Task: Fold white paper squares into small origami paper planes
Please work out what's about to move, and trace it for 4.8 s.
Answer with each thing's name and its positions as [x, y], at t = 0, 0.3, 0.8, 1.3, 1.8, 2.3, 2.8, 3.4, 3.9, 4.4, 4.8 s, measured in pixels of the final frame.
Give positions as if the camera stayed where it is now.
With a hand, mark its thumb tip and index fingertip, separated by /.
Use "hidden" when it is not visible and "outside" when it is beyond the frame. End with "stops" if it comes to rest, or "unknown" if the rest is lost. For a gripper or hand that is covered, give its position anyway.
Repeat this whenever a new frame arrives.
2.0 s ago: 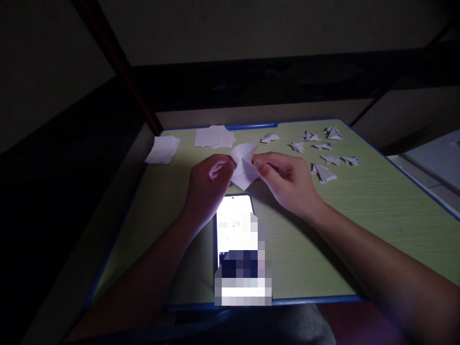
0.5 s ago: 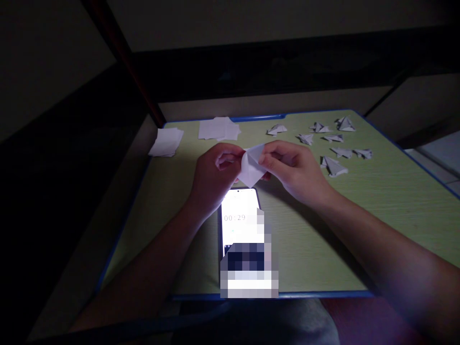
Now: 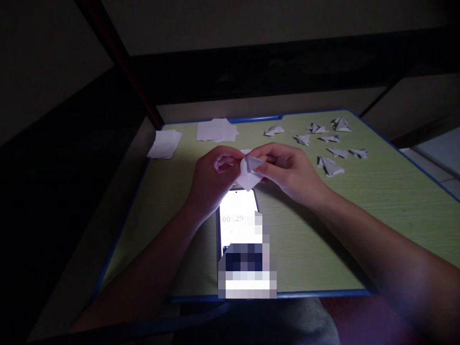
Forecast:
partly folded white paper square: [249, 172] [250, 175] [252, 177] [254, 177] [255, 177] [254, 178] [252, 179] [253, 181] [255, 180] [255, 177] [259, 179]
left hand: [244, 167]/[243, 161] [243, 170]/[244, 163] [246, 172]/[246, 163] [248, 169]/[246, 171] [249, 170]/[247, 172] [248, 171]/[247, 171] [246, 173]/[243, 172] [249, 173]/[246, 179] stops
right hand: [247, 167]/[248, 163] [245, 170]/[248, 167] [251, 169]/[253, 170] [254, 169]/[255, 168] [253, 170]/[255, 169] [253, 171]/[255, 172] [251, 173]/[251, 174] [251, 176]/[253, 175] [253, 175]/[254, 175] [252, 173]/[252, 171] [255, 169]/[255, 173]

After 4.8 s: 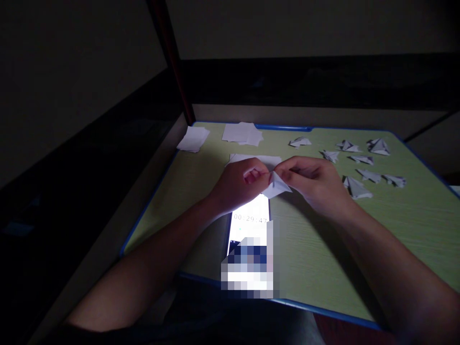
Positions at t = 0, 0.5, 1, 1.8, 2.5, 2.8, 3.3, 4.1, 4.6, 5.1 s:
left hand: [270, 178]/[266, 182] [271, 178]/[266, 178] [272, 181]/[268, 181] [273, 181]/[267, 178] [275, 180]/[268, 182] [275, 181]/[268, 182] [274, 180]/[266, 182] [277, 176]/[265, 186] [284, 173]/[264, 188] [280, 178]/[273, 187]

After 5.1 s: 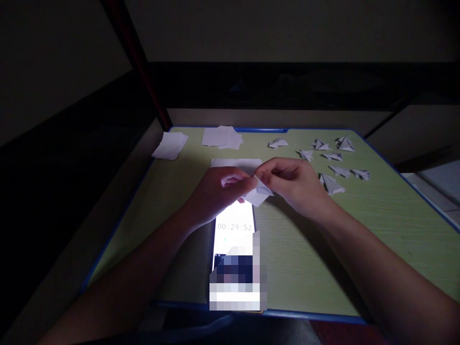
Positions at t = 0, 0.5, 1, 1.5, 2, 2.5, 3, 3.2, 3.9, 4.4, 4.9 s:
partly folded white paper square: [259, 192] [259, 190] [251, 182] [251, 179] [251, 178] [253, 183] [256, 185] [257, 185] [259, 190] [258, 188] [260, 192]
left hand: [260, 184]/[254, 193] [257, 187]/[253, 185] [250, 181]/[247, 177] [250, 179]/[246, 180] [251, 179]/[247, 180] [252, 179]/[249, 182] [251, 179]/[249, 183] [253, 180]/[252, 183] [254, 181]/[252, 184] [253, 182]/[251, 183] [257, 187]/[255, 191]

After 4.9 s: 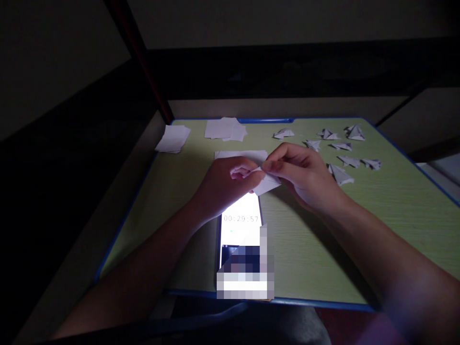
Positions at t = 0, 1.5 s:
partly folded white paper square: [267, 182] [260, 170]
left hand: [263, 176]/[261, 182] [257, 168]/[253, 175]

